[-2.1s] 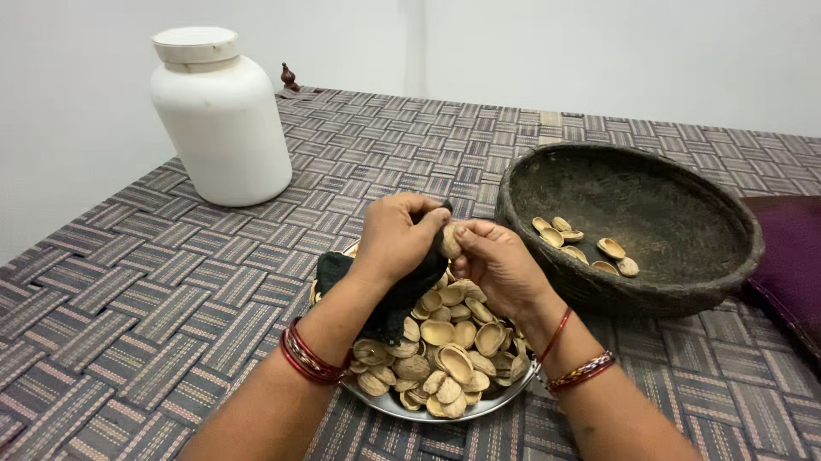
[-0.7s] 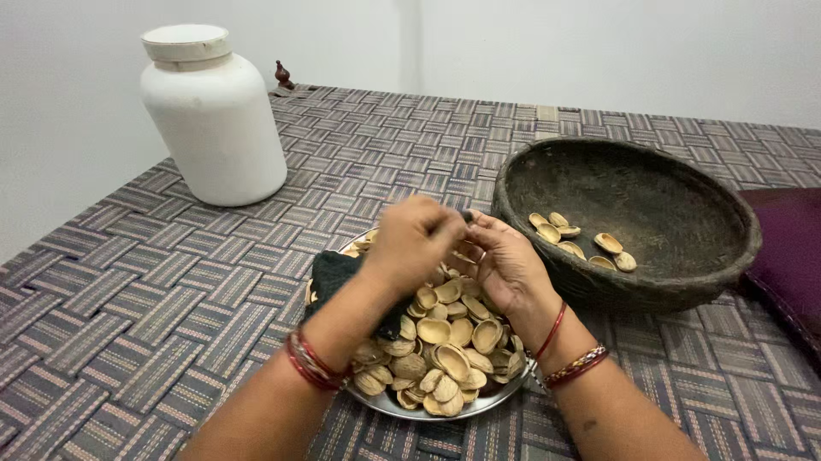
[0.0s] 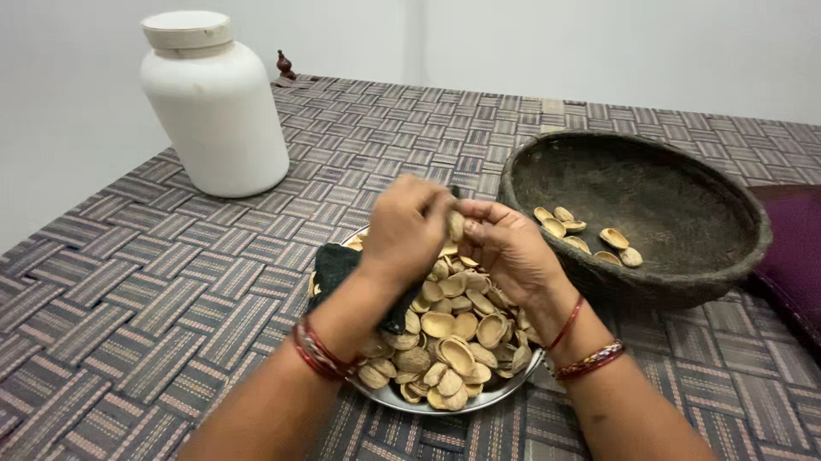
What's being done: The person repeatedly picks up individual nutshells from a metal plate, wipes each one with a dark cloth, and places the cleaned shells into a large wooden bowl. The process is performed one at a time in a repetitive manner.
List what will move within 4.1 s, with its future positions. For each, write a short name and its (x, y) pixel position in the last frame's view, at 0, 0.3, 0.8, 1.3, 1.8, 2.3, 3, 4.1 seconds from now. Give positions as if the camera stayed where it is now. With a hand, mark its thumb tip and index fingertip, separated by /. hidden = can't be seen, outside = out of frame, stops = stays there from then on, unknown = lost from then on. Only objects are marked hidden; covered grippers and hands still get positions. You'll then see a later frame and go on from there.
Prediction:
dark cloth: (353, 275) (362, 252) (401, 292) (400, 293) (406, 286) (407, 289) (397, 284) (408, 292)
tan nutshell half: (455, 225) (472, 207) (465, 208) (459, 210) (466, 214) (474, 213) (487, 216) hidden
left hand: (445, 198)/(443, 198) (367, 142)/(374, 142) (459, 209)/(458, 205) (456, 201)/(455, 194) (464, 219)/(460, 220) (471, 217)/(475, 223) (446, 228)/(447, 235) (468, 218)/(465, 214)
right hand: (468, 221)/(460, 209) (488, 207)/(486, 193) (485, 203)/(475, 202) (473, 212)/(462, 197) (472, 220)/(462, 207) (477, 219)/(464, 201) (504, 221)/(484, 194) (479, 215)/(464, 206)

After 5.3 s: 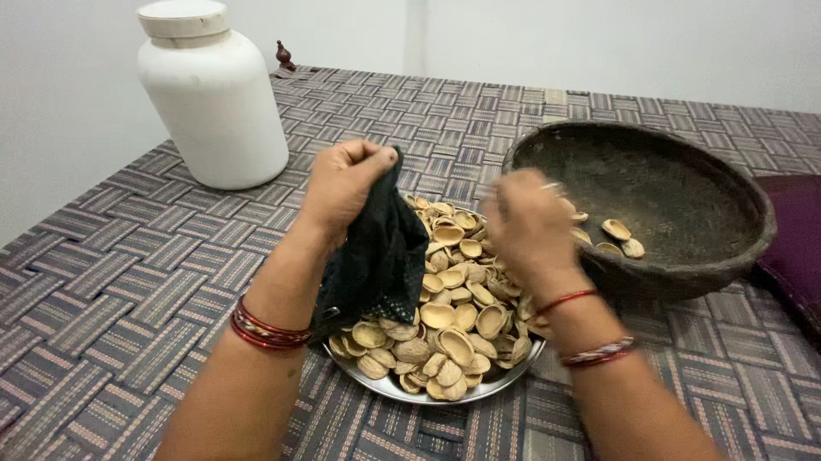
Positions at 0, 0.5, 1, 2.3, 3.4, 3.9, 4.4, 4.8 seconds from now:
dark cloth: (375, 254) (386, 282) (405, 285) (409, 288) (411, 288) (402, 265) (404, 286) (359, 273)
tan nutshell half: hidden (464, 225) (470, 204) (476, 200) (467, 212) (472, 213) (466, 209) (462, 207)
left hand: (393, 151)/(396, 161) (419, 212)/(409, 209) (457, 199)/(452, 194) (473, 210)/(468, 209) (457, 205)/(445, 209) (425, 180)/(418, 181) (472, 189)/(466, 190) (481, 201)/(476, 193)
right hand: (486, 202)/(495, 198) (462, 238)/(471, 237) (475, 208)/(480, 200) (481, 211)/(471, 188) (477, 213)/(462, 200) (482, 209)/(465, 198) (490, 196)/(484, 186) (483, 195)/(475, 183)

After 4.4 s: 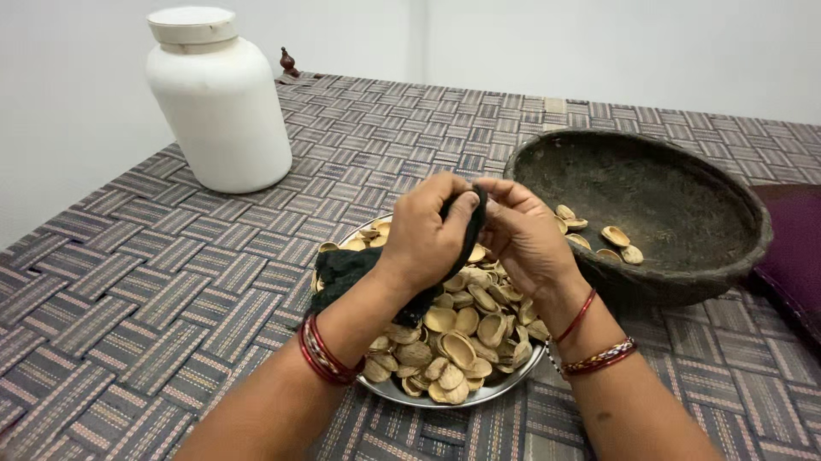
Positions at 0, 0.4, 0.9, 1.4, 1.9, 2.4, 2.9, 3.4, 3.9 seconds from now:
dark cloth: (404, 292) (359, 279) (412, 262) (406, 274) (406, 287) (402, 294) (408, 280) (391, 246) (376, 245)
tan nutshell half: (465, 216) (461, 214) (455, 211) (446, 228) (455, 220) (455, 218) (454, 217) hidden hidden
left hand: (471, 197)/(466, 198) (481, 209)/(476, 201) (427, 169)/(429, 175) (437, 192)/(431, 192) (453, 194)/(448, 187) (462, 204)/(452, 199) (439, 181)/(437, 187) (388, 149)/(390, 149) (384, 156)/(385, 144)
right hand: (489, 204)/(483, 194) (482, 202)/(474, 191) (470, 213)/(464, 186) (470, 226)/(458, 205) (459, 231)/(462, 178) (454, 222)/(473, 187) (454, 222)/(471, 192) (495, 203)/(496, 199) (457, 249)/(456, 242)

